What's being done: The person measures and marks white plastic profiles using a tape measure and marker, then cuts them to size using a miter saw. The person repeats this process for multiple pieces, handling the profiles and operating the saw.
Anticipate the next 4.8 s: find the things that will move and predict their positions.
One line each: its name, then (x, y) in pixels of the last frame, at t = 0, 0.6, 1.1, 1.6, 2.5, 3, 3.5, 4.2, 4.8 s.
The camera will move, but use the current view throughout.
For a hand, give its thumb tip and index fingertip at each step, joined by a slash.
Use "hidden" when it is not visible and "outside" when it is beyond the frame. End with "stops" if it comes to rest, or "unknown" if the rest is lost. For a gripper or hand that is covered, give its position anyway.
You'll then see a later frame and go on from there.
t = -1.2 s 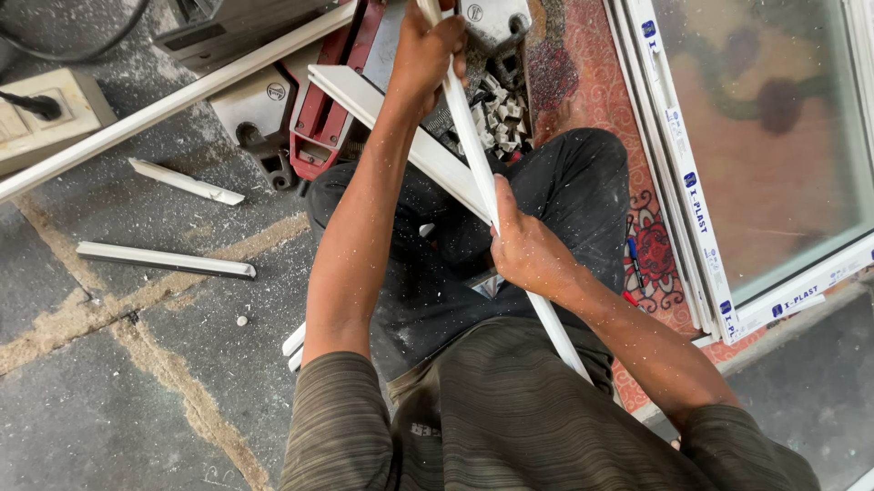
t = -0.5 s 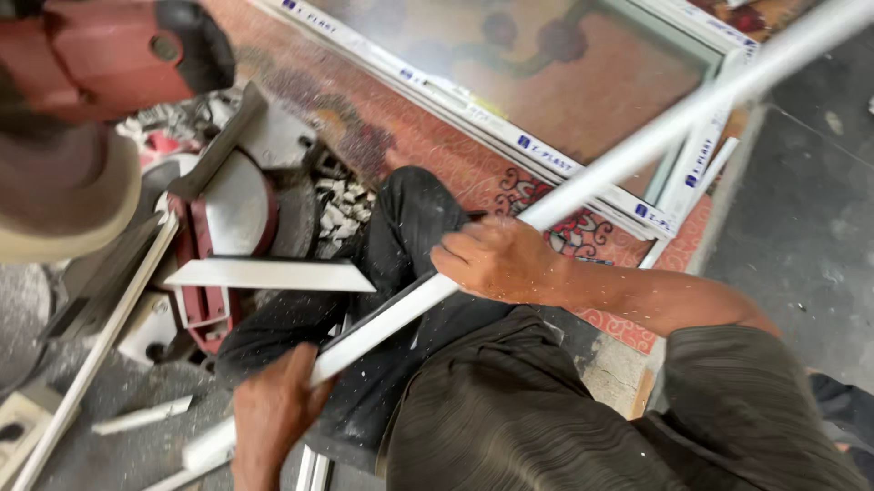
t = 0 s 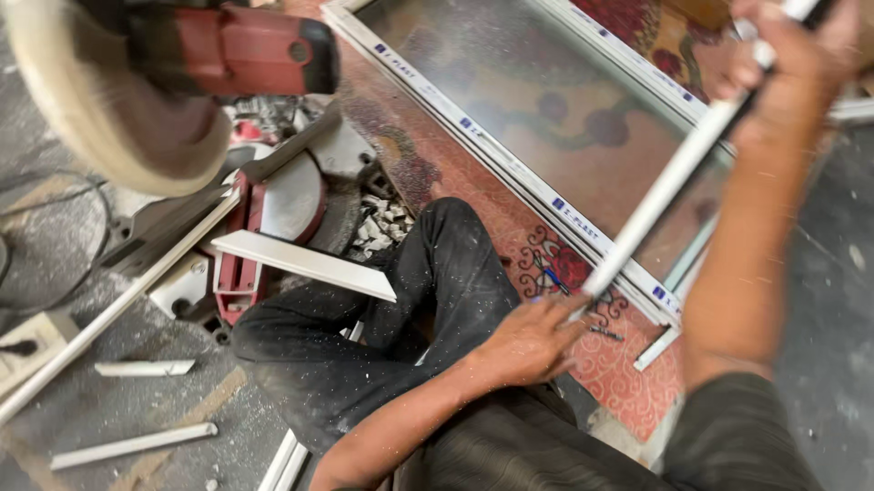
long white plastic profile with black seal: (707, 134) (487, 225) (391, 264) (372, 269) (362, 282) (356, 283) (388, 297) (546, 314) (641, 260)
left hand: (571, 342)/(582, 308) (467, 149)/(451, 141) (329, 177)/(308, 178) (315, 178)/(301, 179) (303, 179)/(304, 181) (298, 187)/(291, 185) (249, 231)/(220, 212) (205, 357)/(211, 366) (439, 387)/(443, 376)
right hand: (765, 33)/(795, 2) (579, 434)/(563, 412) (456, 351)/(457, 349) (418, 357)/(429, 355) (409, 370)/(424, 375) (407, 372)/(420, 374) (527, 377)/(530, 385) (551, 332)/(550, 320) (579, 299)/(629, 258)

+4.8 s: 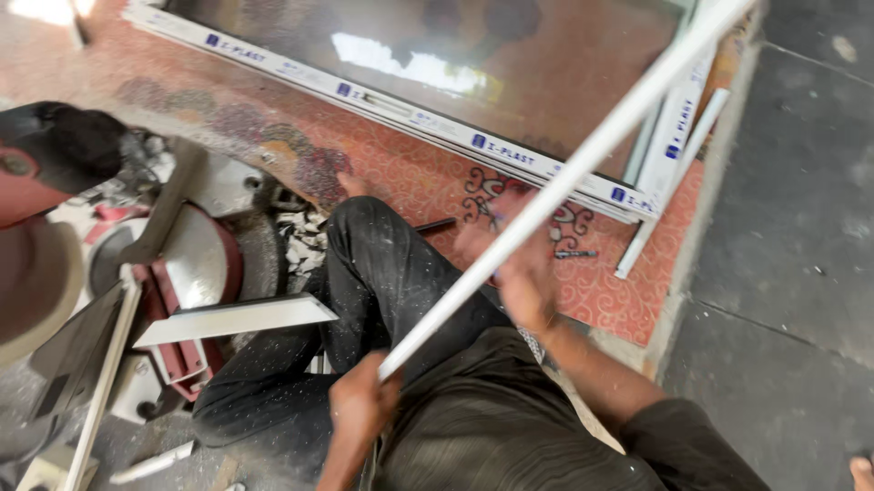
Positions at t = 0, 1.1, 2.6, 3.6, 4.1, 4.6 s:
long white plastic profile with black seal: (584, 160) (477, 94) (403, 92) (445, 89) (445, 96) (451, 102)
left hand: (389, 378)/(390, 366) (452, 192)/(441, 174) (419, 225)/(410, 212) (437, 206)/(427, 195) (439, 214)/(428, 203) (439, 213)/(426, 206)
right hand: (480, 266)/(512, 210) (597, 158)/(613, 156) (532, 142)/(556, 139) (564, 156)/(575, 150) (577, 158)/(591, 162) (574, 156)/(592, 160)

